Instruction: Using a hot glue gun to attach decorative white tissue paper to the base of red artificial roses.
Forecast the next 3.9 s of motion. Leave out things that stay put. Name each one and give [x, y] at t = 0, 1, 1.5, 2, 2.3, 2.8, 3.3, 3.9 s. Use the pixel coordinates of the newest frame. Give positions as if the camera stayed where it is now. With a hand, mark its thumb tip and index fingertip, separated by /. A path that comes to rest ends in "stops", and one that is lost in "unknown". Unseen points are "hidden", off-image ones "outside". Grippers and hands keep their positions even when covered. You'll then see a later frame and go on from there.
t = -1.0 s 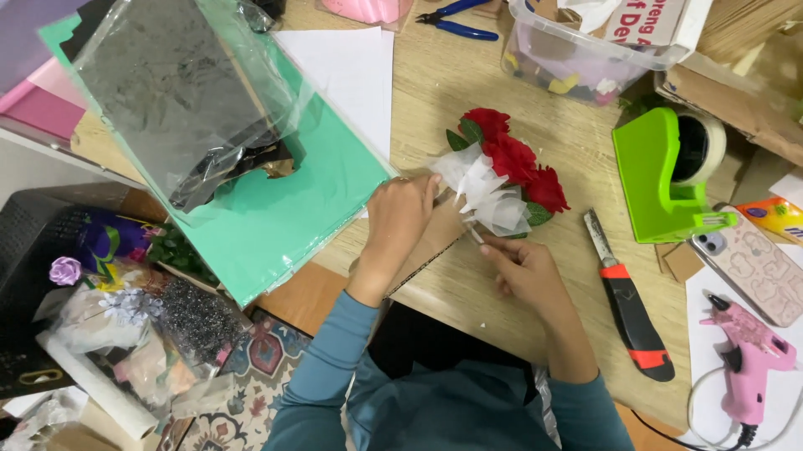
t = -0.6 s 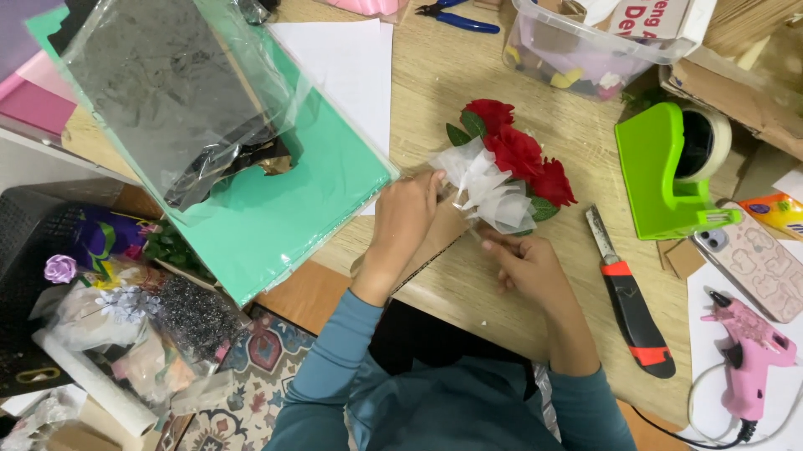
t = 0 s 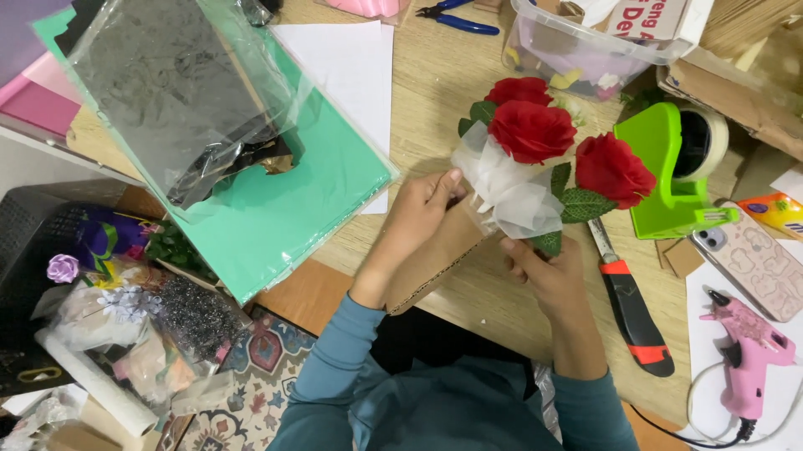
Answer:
red rose bouquet with white tissue and cardboard base: [504, 194] [540, 198] [581, 213] [591, 210] [597, 205] [581, 205] [572, 221] [549, 213]
left hand: [456, 169]/[467, 195] [491, 185]/[492, 220] [522, 193]/[517, 224] [519, 193]/[503, 217] [525, 193]/[522, 212] [514, 206]/[526, 237] [526, 235]/[540, 235] [537, 248]/[520, 208]
right hand: [505, 240]/[514, 261] [544, 235]/[561, 219] [558, 252]/[557, 205] [543, 256]/[541, 216] [554, 249]/[553, 227] [564, 255]/[563, 233] [570, 263]/[559, 241] [540, 249]/[556, 214]

